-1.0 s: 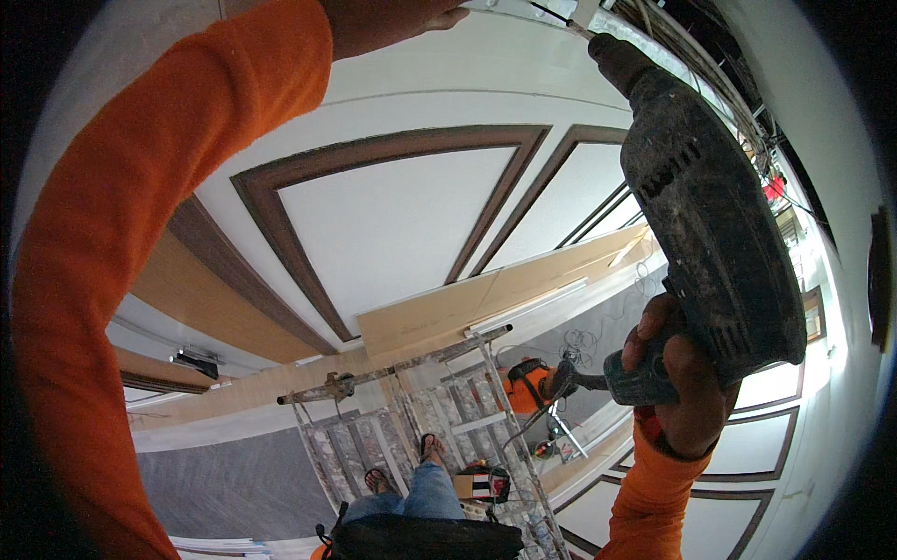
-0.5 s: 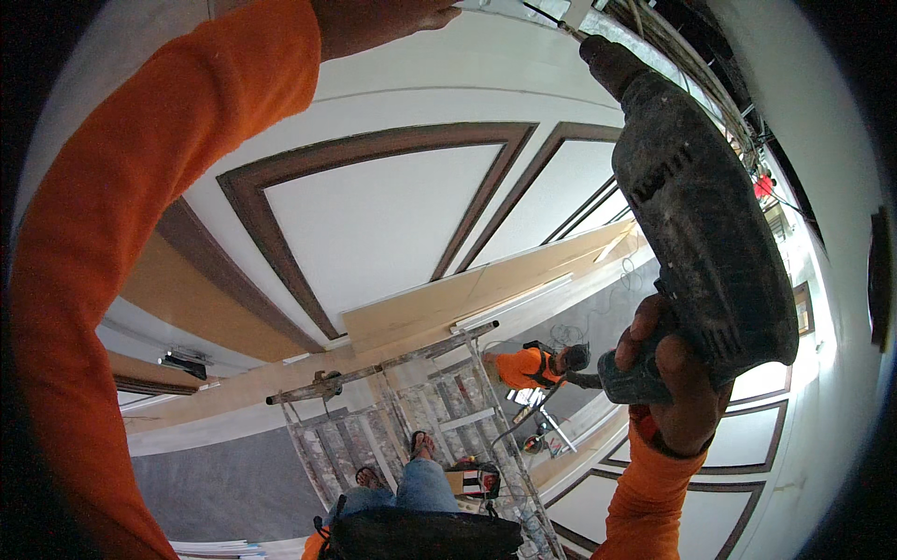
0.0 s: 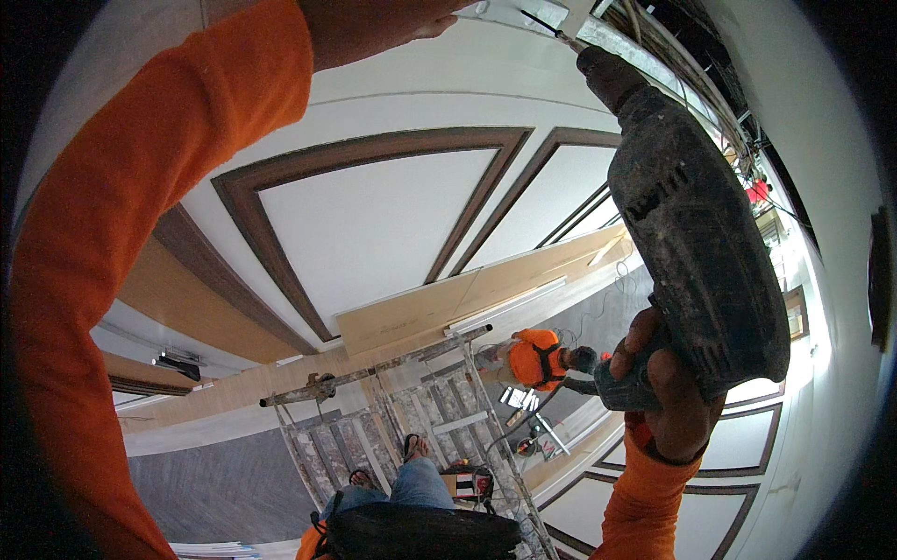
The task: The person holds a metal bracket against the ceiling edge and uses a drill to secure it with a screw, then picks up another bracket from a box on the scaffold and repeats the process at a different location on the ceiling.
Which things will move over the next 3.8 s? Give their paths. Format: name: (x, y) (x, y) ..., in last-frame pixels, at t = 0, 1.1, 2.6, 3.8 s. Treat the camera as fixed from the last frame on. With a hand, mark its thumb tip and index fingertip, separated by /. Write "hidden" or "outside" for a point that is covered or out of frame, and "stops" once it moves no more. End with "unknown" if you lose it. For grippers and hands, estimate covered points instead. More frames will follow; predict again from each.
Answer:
dark gray corded drill: (690, 235) (689, 232) (689, 217) (684, 196)
right hand: (654, 352)/(641, 353) (653, 341)/(654, 323) (655, 326)/(659, 283) (652, 308)/(654, 278)

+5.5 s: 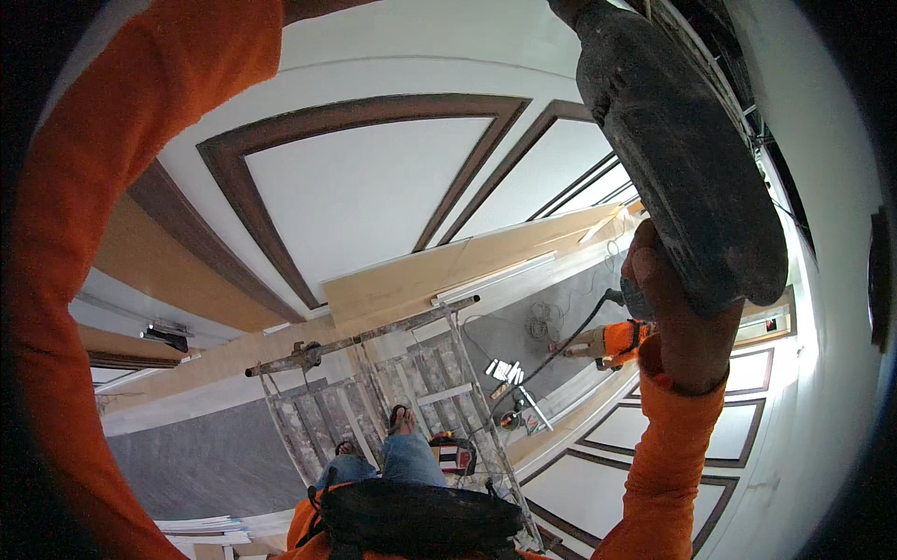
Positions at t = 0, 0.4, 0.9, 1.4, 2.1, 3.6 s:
dark gray corded drill: (673, 157) (680, 157) (680, 150) (687, 148) (677, 146) (488, 403)
right hand: (642, 254)/(649, 240) (640, 255)/(654, 229) (644, 257)/(646, 219) (657, 254)/(652, 255) (646, 243)/(651, 205) (491, 440)/(491, 414)

